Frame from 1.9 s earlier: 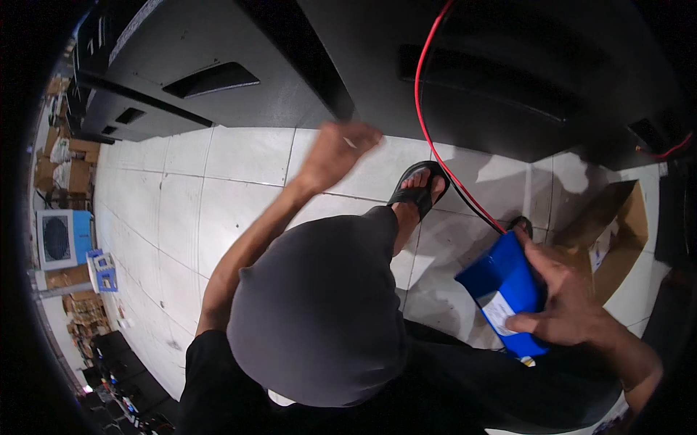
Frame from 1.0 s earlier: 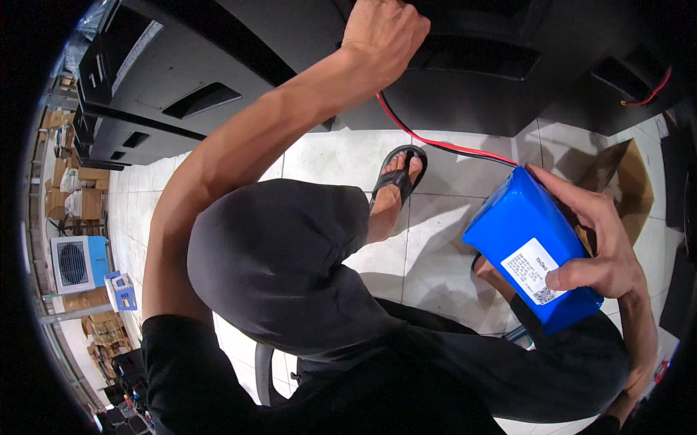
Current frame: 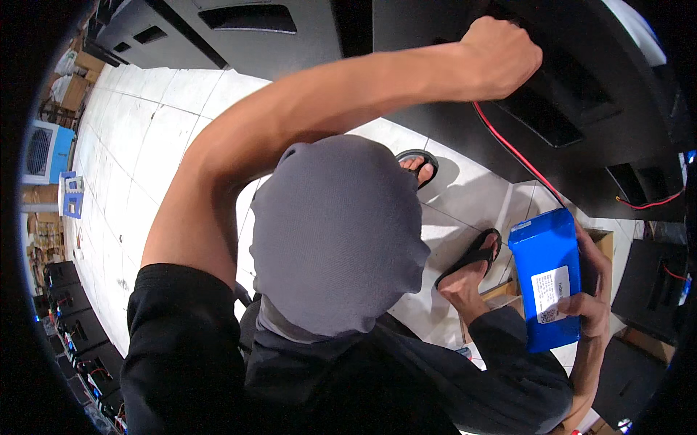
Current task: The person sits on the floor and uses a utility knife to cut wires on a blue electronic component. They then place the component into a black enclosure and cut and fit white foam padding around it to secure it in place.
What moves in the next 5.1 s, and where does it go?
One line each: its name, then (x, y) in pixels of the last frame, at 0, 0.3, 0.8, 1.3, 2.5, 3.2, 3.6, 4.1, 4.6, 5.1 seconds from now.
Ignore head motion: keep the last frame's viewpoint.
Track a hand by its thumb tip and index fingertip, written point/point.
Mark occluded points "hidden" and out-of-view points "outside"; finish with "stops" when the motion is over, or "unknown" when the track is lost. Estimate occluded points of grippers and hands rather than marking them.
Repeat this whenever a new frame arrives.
blue battery pack with red and black wires: (547, 281) (556, 265) (555, 183) (536, 92) (539, 61) (548, 65) (550, 64) (544, 60) (538, 56) (540, 55)
left hand: (511, 68)/(505, 61) (461, 72)/(446, 69) (532, 129)/(510, 136) (530, 64)/(523, 86) (519, 96)/(504, 50) (505, 90)/(492, 52) (503, 106)/(498, 64) (512, 124)/(511, 82) (509, 127)/(504, 82) (495, 131)/(500, 91)
right hand: (566, 313)/(564, 220) (579, 286)/(572, 211) (585, 183)/(553, 136) (611, 111)/(572, 103) (574, 87)/(568, 90) (549, 114)/(567, 109) (536, 116)/(554, 106) (551, 142)/(562, 127) (548, 133)/(558, 119) (564, 145)/(561, 131)

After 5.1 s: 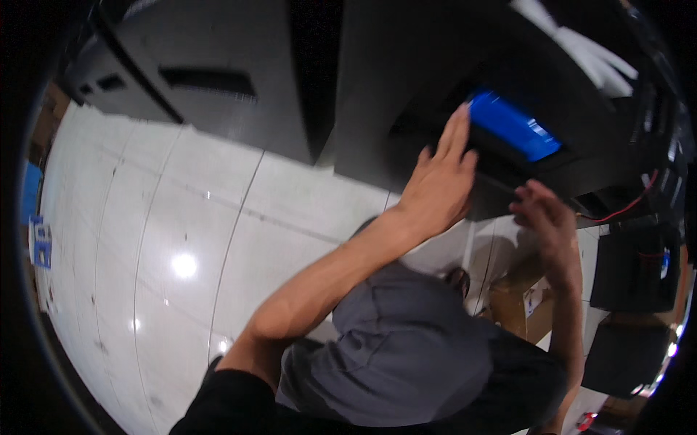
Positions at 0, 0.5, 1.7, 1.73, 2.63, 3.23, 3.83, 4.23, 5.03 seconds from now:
thick white foam block: hidden (585, 67) (597, 52) (594, 55) (470, 130) (469, 130) (444, 121) (441, 124) (447, 123)
left hand: (467, 195)/(472, 158) (456, 195)/(461, 164) (467, 183)/(469, 152) (467, 183)/(468, 151) (479, 169)/(467, 148) (468, 170)/(439, 135) (424, 133)/(427, 124) (422, 135)/(422, 129) (431, 136)/(423, 129)
right hand: (533, 202)/(529, 186) (604, 83)/(602, 86) (649, 66)/(616, 79) (649, 66)/(613, 83) (498, 161)/(455, 166) (489, 152)/(466, 159) (453, 150)/(449, 137) (454, 150)/(439, 139) (469, 142)/(441, 141)

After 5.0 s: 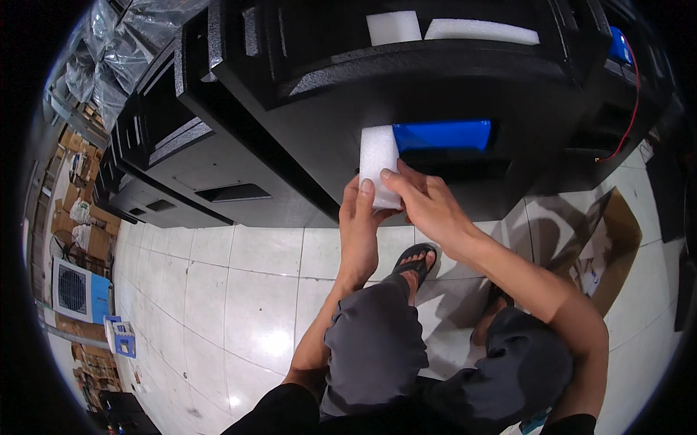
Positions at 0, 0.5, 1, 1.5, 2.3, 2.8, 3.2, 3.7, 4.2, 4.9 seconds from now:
thick white foam block: (380, 163) (439, 220) (465, 231) (497, 292) (492, 298) (490, 297) (494, 292) (502, 289) stops
yellow utility knife: hidden hidden hidden hidden hidden hidden (581, 425) (520, 339) (523, 327) (502, 324)
left hand: (365, 183)/(374, 174) (430, 243)/(432, 197) (452, 242)/(476, 216) (489, 297)/(497, 280) (482, 303)/(492, 289) (483, 302)/(494, 287) (488, 302)/(497, 284) (491, 297)/(499, 282) stops
right hand: (386, 175)/(392, 176) (463, 193)/(476, 216) (538, 387)/(539, 389) (491, 391)/(492, 390) (592, 336)/(591, 335) (525, 413)/(533, 415) (574, 431)/(572, 426) (514, 353)/(510, 352) (512, 339)/(512, 342) (495, 338)/(503, 332)

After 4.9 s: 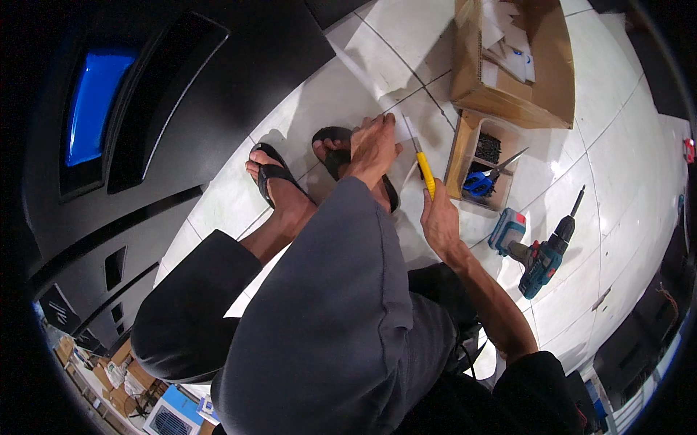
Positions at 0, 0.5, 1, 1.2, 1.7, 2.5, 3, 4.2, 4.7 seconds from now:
thick white foam block: (400, 128) (397, 128) (397, 130) (397, 128) (393, 128) (392, 129) (393, 128) (390, 82) (420, 120)
yellow utility knife: (425, 171) (423, 170) (422, 169) (423, 168) (420, 154) (417, 157) (420, 162) (477, 109) (530, 86)
left hand: (398, 147)/(389, 122) (397, 147)/(386, 125) (396, 147)/(385, 124) (395, 147)/(385, 123) (392, 145)/(384, 127) (390, 143)/(384, 125) (390, 145)/(384, 123) (397, 105)/(384, 59) (433, 146)/(419, 93)
right hand: (426, 193)/(434, 179) (424, 194)/(433, 180) (415, 186)/(429, 191) (415, 185)/(429, 191) (413, 173)/(426, 179) (413, 173)/(422, 176) (414, 177)/(423, 180) (433, 123)/(432, 137) (453, 116)/(459, 115)

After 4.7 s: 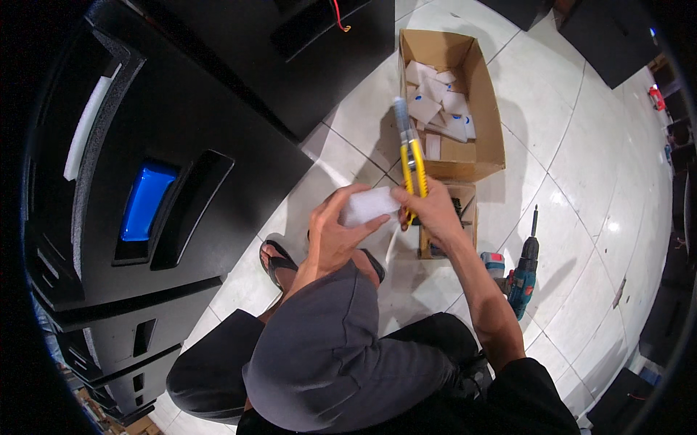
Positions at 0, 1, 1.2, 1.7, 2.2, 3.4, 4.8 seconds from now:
thick white foam block: (370, 206) (311, 226) (300, 229) (222, 268) (147, 261) (151, 239) (133, 247)
yellow utility knife: (413, 163) (388, 215) (388, 222) (340, 238) stops
left hand: (383, 221)/(365, 187) (327, 228)/(297, 205) (312, 233)/(284, 211) (243, 276)/(215, 255) (155, 281)/(120, 269) (110, 240)/(71, 227) (123, 248)/(75, 230)
right hand: (393, 196)/(401, 193) (389, 229)/(399, 230) (394, 236)/(402, 233) (346, 226)/(350, 192) (184, 266)/(186, 236) (171, 261)/(177, 245) (150, 239)/(164, 237)

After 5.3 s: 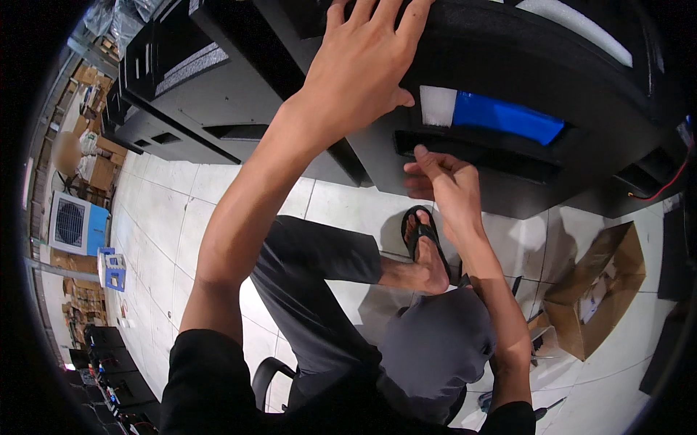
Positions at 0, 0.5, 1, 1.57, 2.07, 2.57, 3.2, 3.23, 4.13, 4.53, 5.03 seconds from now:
thick white foam block: (438, 105) (438, 105) (444, 107) (432, 100) (425, 97) (434, 106) stops
left hand: (406, 85)/outside (414, 90)/outside (428, 91)/outside (411, 92)/outside (404, 91)/outside (511, 163)/(547, 134) (511, 135)/(557, 145) (512, 136)/(557, 146) (523, 182)/(539, 156) outside outside
right hand: (420, 147)/(416, 161) (447, 204)/(448, 209) (486, 217)/(483, 227) (501, 225)/(492, 231) (501, 230)/(493, 234) (475, 240)/(472, 247) (471, 241)/(469, 248) (473, 240)/(471, 248) (523, 239)/(516, 246) (506, 269)/(501, 272) (520, 280)/(518, 284)

